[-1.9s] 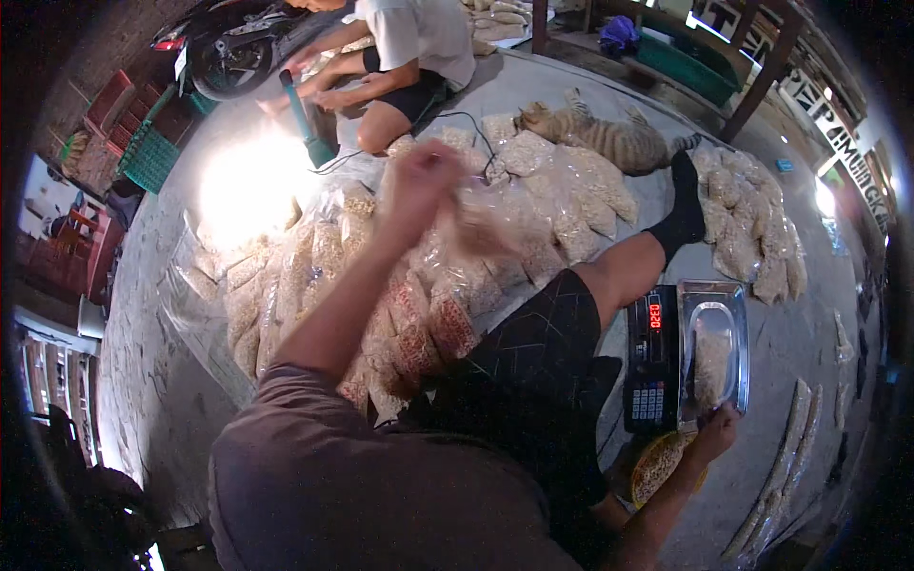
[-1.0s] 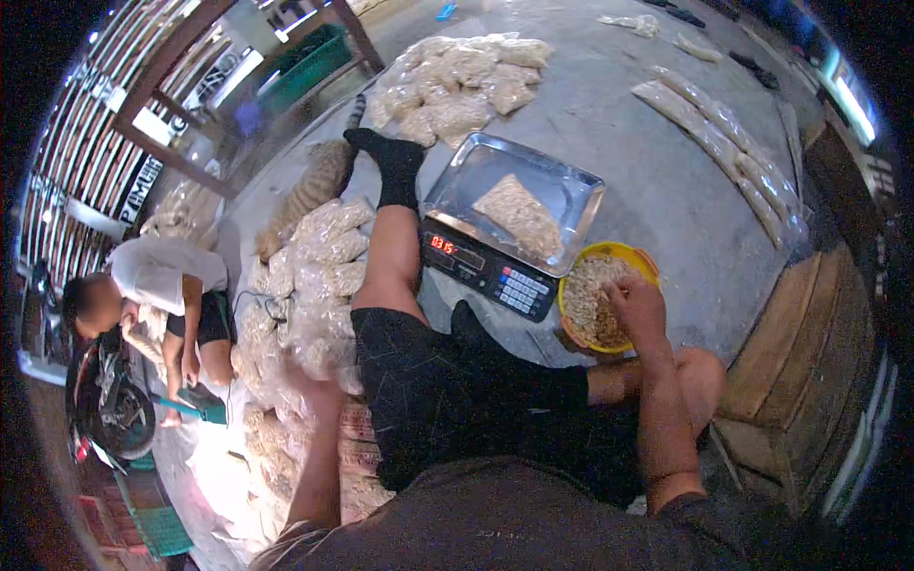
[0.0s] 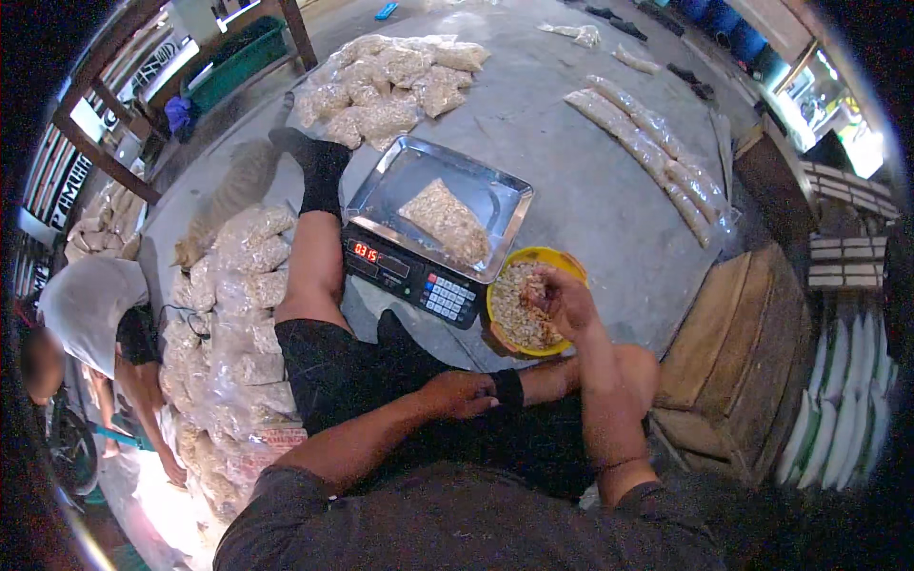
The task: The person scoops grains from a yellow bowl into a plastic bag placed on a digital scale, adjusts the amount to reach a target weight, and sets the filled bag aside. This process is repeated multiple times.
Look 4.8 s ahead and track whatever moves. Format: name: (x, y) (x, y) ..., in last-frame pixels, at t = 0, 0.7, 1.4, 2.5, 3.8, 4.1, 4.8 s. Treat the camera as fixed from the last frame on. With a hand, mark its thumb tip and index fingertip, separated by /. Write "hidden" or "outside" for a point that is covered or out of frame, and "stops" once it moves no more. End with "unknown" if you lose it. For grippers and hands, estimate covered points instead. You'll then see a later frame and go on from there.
left hand: (492, 405)/(488, 394) (493, 417)/(496, 401) (489, 387)/(485, 377) (509, 411)/(507, 399) (489, 422)/(479, 414) (491, 378)/(486, 376) (494, 375)/(488, 368)
right hand: (546, 273)/(536, 268) (549, 248)/(534, 253) (559, 267)/(560, 265) (482, 272)/(493, 270) (554, 281)/(562, 285) (547, 287)/(553, 287) (490, 281)/(494, 263)

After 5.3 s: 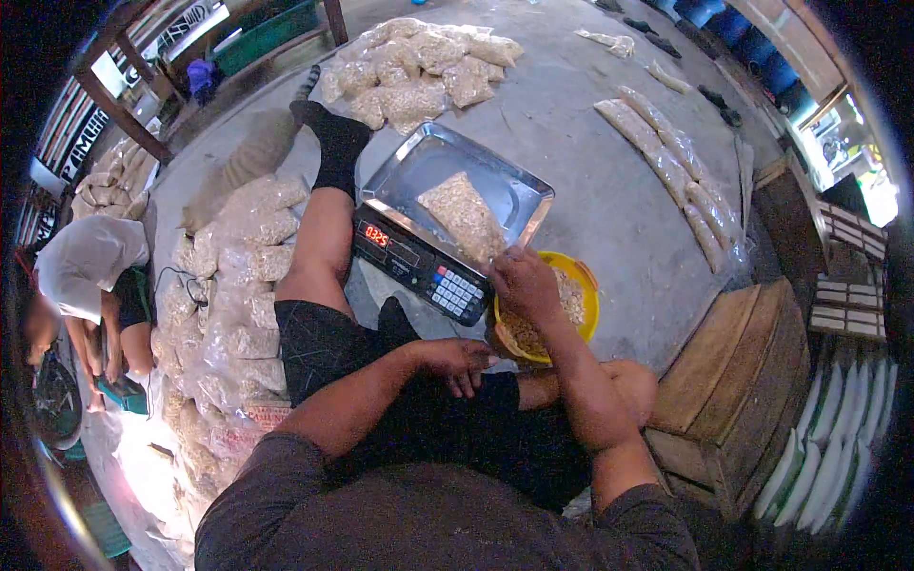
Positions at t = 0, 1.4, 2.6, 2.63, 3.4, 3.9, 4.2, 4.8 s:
yellow bowl of grains: (547, 307) (547, 307) (547, 307) (547, 307) (545, 307) (541, 305) (571, 297) (647, 248)
left hand: (494, 361)/(493, 366) (492, 355)/(496, 350) (489, 353)/(489, 353) (489, 353)/(489, 353) (488, 352)/(490, 354) (488, 350)/(488, 349) stops
right hand: (489, 271)/(501, 269) (525, 293)/(533, 292) (537, 283)/(542, 274) (532, 285)/(537, 275) (569, 270)/(574, 264) (586, 301)/(590, 283) (617, 295)/(620, 284) (647, 281)/(650, 283)

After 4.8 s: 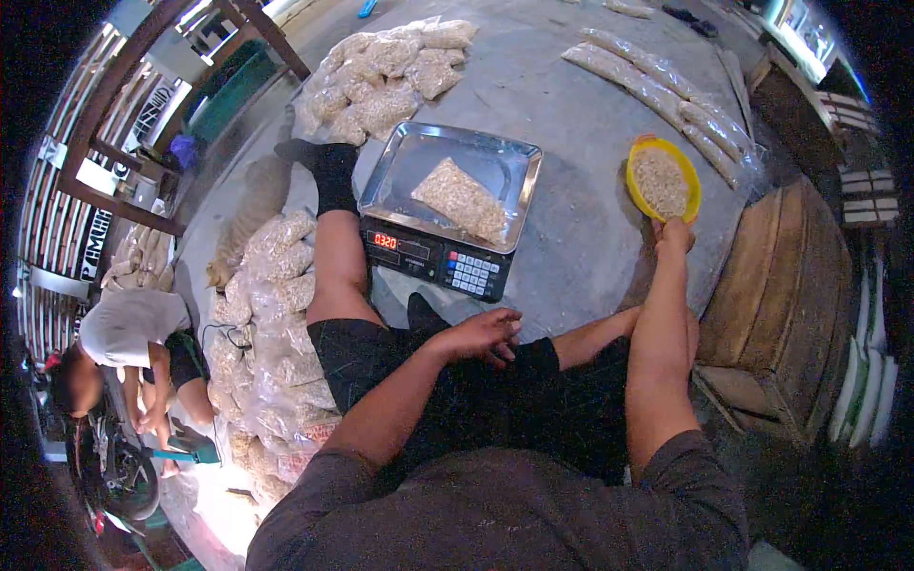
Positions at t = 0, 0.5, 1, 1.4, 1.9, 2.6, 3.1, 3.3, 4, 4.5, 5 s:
clear plastic bag of grains: (460, 198) (447, 193) (328, 313) (261, 499) hidden hidden hidden hidden hidden hidden hidden
digital scale with steel tray: (447, 207) (447, 207) (447, 207) (447, 207) (447, 207) (451, 198) (454, 191) (454, 191) (454, 191) (454, 191) (495, 153)
left hand: (518, 326)/(521, 319) (497, 236)/(496, 219) (267, 337)/(259, 325) (226, 482)/(228, 483) (351, 268)/(342, 253) (387, 212)/(365, 201) (459, 209)/(440, 191) (499, 187)/(485, 167) (582, 182)/(585, 173) (321, 202)/(350, 202) (391, 147)/(391, 142)
right hand: (673, 216)/(677, 217) (638, 178)/(631, 179) (658, 193)/(653, 191) (589, 217)/(590, 219) (507, 214)/(511, 198) (528, 263)/(504, 251) (544, 198)/(541, 191) (654, 141)/(661, 142) (593, 163)/(580, 170) (584, 186)/(581, 190) (617, 147)/(561, 154)

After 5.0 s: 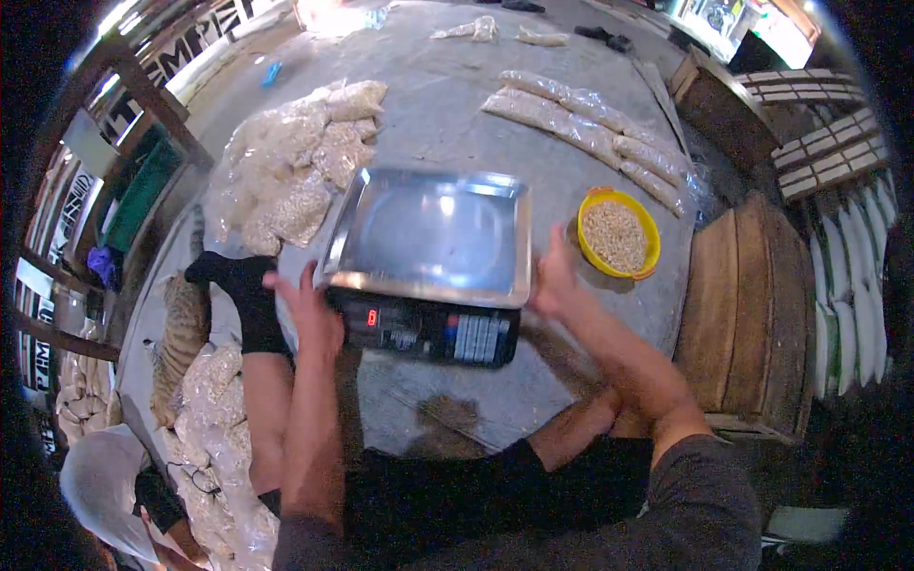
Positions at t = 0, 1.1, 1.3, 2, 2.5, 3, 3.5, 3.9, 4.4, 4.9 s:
digital scale with steel tray: (428, 264) (492, 169) stops
left hand: (309, 266)/(308, 254) (442, 301)/(439, 296) (440, 299)/(440, 294) (435, 289)/(432, 286) (459, 260)/(458, 257) (482, 247)/(482, 232) (554, 272)/(552, 260) (449, 382)/(449, 374) (435, 398)/(437, 395) (450, 402)/(450, 394)
right hand: (561, 223)/(499, 241) (490, 265)/(486, 262) (483, 273)/(480, 270) (489, 325)/(482, 317) (505, 299)/(504, 293) (519, 299)/(518, 295) (569, 261)/(571, 256) (517, 316)/(517, 310) (483, 420)/(480, 415) (480, 417)/(480, 407)

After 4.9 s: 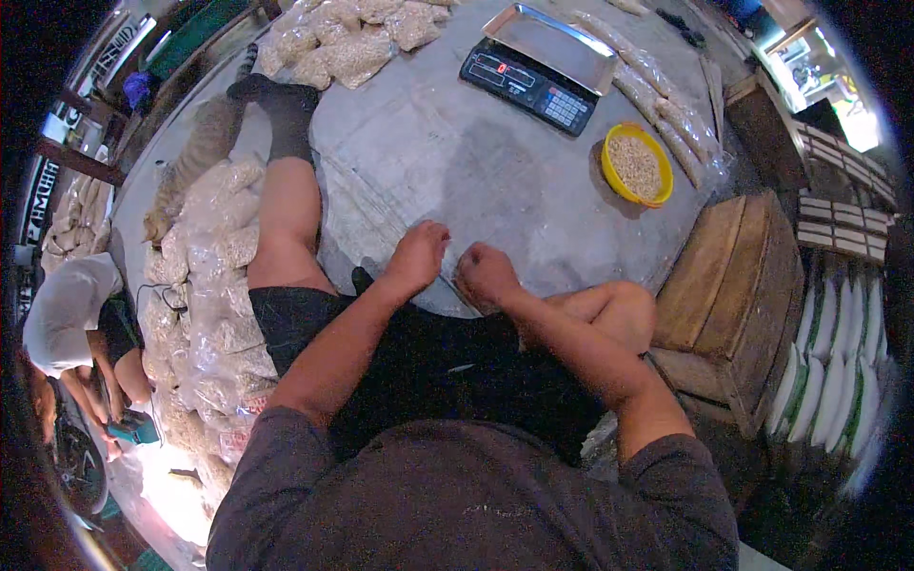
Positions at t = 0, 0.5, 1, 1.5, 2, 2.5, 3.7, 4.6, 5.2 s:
left hand: (442, 251)/(444, 245) (406, 268)/(409, 257) (391, 271)/(391, 263) (450, 309)/(450, 303) (414, 284)/(410, 275) (407, 281)/(407, 277) (581, 214)/(593, 200) (519, 241)/(522, 238) (602, 205)/(597, 207)
right hand: (465, 279)/(467, 272) (640, 153)/(634, 154) (501, 296)/(505, 289) (596, 175)/(598, 172) (521, 214)/(519, 210) (437, 285)/(428, 275) (587, 163)/(573, 169) (665, 219)/(666, 210) (606, 280)/(608, 272)

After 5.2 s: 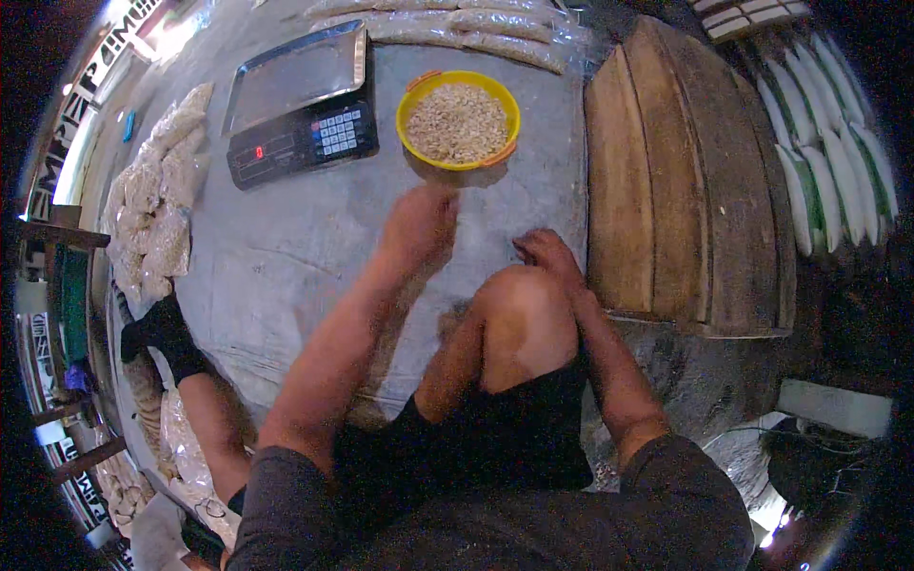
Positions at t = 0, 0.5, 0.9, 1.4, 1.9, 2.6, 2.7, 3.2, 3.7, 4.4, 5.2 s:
left hand: (448, 201)/(446, 204) (452, 213)/(452, 210) (451, 219)/(454, 208) (410, 151)/(418, 136) (376, 248)/(376, 247) (426, 119)/(422, 109) (425, 116)/(425, 103) (398, 371)/(397, 354) (360, 437)/(350, 422) (292, 526)/(255, 524) unknown
right hand: (525, 255)/(523, 245) (524, 143)/(522, 133) (562, 168)/(561, 161) (515, 102)/(515, 96) (538, 102)/(538, 100) (520, 115)/(522, 115) (498, 87)/(499, 84) (518, 107)/(524, 103) (567, 129)/(568, 130) (542, 78)/(546, 72) (708, 165)/(703, 145)

